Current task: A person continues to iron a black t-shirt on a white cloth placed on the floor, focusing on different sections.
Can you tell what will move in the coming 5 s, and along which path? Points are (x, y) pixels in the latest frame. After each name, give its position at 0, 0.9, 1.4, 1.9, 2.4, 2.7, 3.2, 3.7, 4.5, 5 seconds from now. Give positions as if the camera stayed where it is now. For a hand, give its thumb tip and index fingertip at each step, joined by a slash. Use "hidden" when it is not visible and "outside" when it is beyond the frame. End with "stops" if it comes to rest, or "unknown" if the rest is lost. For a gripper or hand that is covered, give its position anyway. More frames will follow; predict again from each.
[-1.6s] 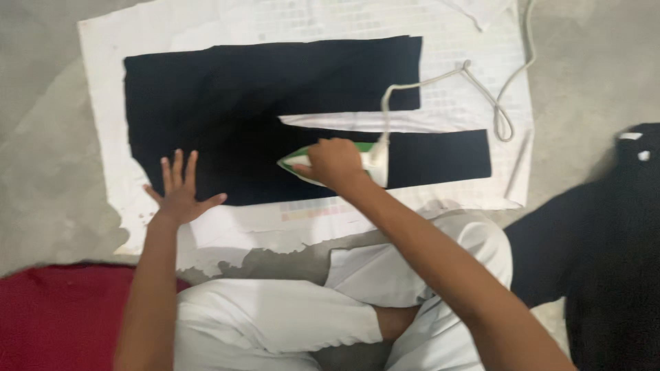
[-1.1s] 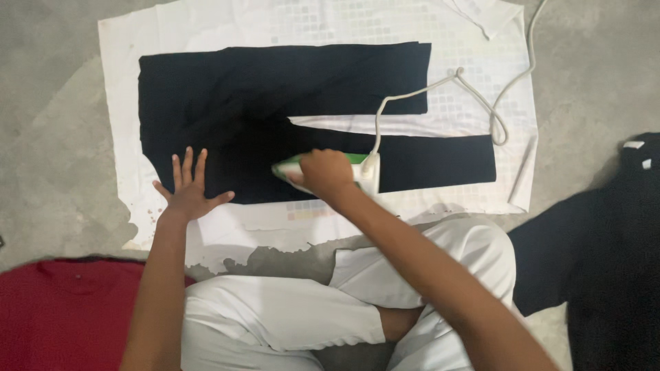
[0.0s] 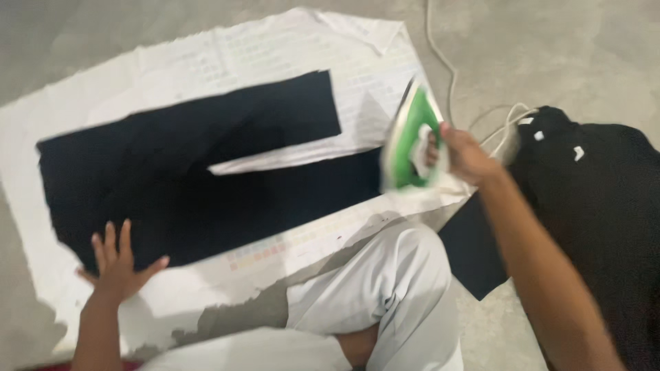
black t-shirt: (196, 175) (196, 175) (203, 175) (185, 191) (178, 195) (167, 187) (159, 189) (175, 198) (214, 204) (211, 176)
green and white iron: (415, 139) (396, 72) (376, 88) stops
left hand: (166, 258)/(127, 223) (153, 263)/(121, 231) (107, 241)/(92, 245) (42, 253)/(47, 251) (19, 266)/(19, 273) (69, 272)/(50, 280) outside/(4, 287) outside (87, 167)/(52, 151) unknown
right hand: (443, 125)/(434, 143) (396, 97)/(411, 88) (323, 185)/(322, 163) (327, 217)/(334, 195) (317, 180)/(314, 180) (294, 96)/(276, 67) (371, 152)/(371, 152) (359, 137)/(359, 137) (312, 106)/(312, 83) (305, 93)/(311, 67)

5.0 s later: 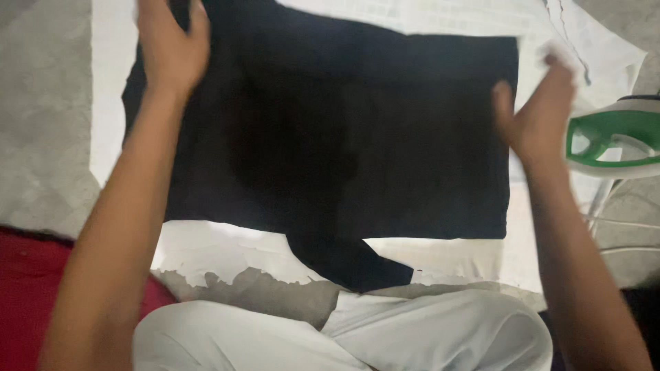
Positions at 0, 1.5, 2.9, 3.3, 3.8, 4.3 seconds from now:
black t-shirt: (325, 129) (314, 138) (310, 143) (307, 142) (309, 143) (310, 115)
right hand: (500, 92)/(538, 65) (489, 245)/(502, 256) (378, 266)/(375, 244) (376, 262)/(382, 238) (386, 261)/(386, 252) (456, 187)/(452, 173)

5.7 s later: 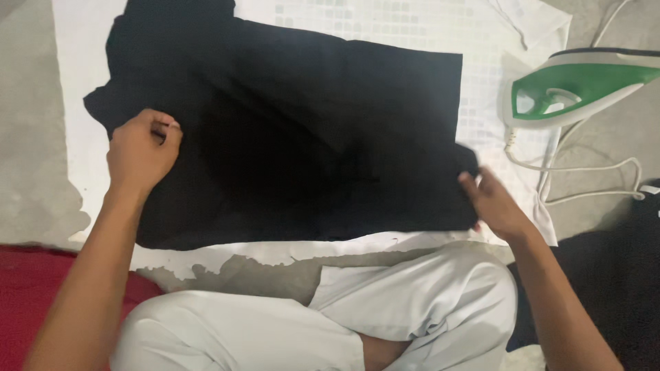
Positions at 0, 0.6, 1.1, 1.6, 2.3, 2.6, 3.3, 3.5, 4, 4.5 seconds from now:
black t-shirt: (289, 134) (290, 125) (302, 116) (291, 94) stops
green and white iron: (577, 88) (577, 88) (577, 88) (577, 88) (577, 88) (577, 88) (398, 157) (385, 158) (418, 177) (415, 172)
left hand: (171, 128)/(170, 127) (177, 1)/outside outside unknown
right hand: (463, 174)/(463, 167) (443, 56)/(453, 39) (466, 20)/(487, 9) (461, 5)/outside (469, 153)/(468, 140) (546, 118)/(578, 118) (372, 162)/(401, 151) (355, 178)/(384, 163) (397, 198)/(424, 184) (397, 180)/(430, 173)

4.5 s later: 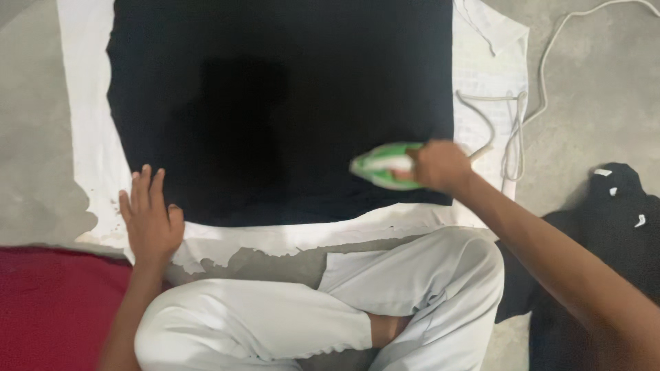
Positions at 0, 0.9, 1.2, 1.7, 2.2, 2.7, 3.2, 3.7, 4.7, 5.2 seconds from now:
green and white iron: (404, 167) (323, 146) (298, 143) (247, 140) (197, 138) (205, 124) (320, 145) (282, 163) (375, 96) (398, 108)
left hand: (176, 209)/(164, 171) (169, 207)/(156, 171) (165, 204)/(143, 175) (152, 206)/(133, 186) (147, 205)/(137, 197) (148, 206)/(136, 182) (155, 206)/(147, 183) (168, 202)/(149, 177) stops
right hand: (391, 172)/(420, 165) (283, 155)/(314, 140) (252, 154)/(286, 138) (191, 152)/(231, 136) (130, 137)/(173, 123) (140, 123)/(184, 111) (278, 159)/(312, 147) (247, 166)/(282, 157) (340, 86)/(370, 83) (369, 105)/(395, 96)

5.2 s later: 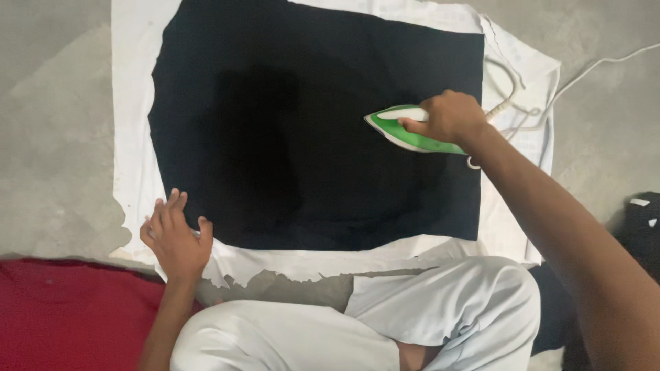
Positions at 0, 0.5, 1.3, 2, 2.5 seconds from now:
green and white iron: (423, 129) (428, 155) (453, 107) (428, 182) (407, 162)
left hand: (200, 216)/(184, 193) (200, 216)/(182, 192) (199, 218)/(180, 191) (208, 216)/(178, 187) (205, 213)/(172, 185)
right hand: (398, 128)/(422, 119) (412, 161)/(433, 150) (437, 101)/(463, 102) (413, 188)/(440, 176) (382, 171)/(402, 158)

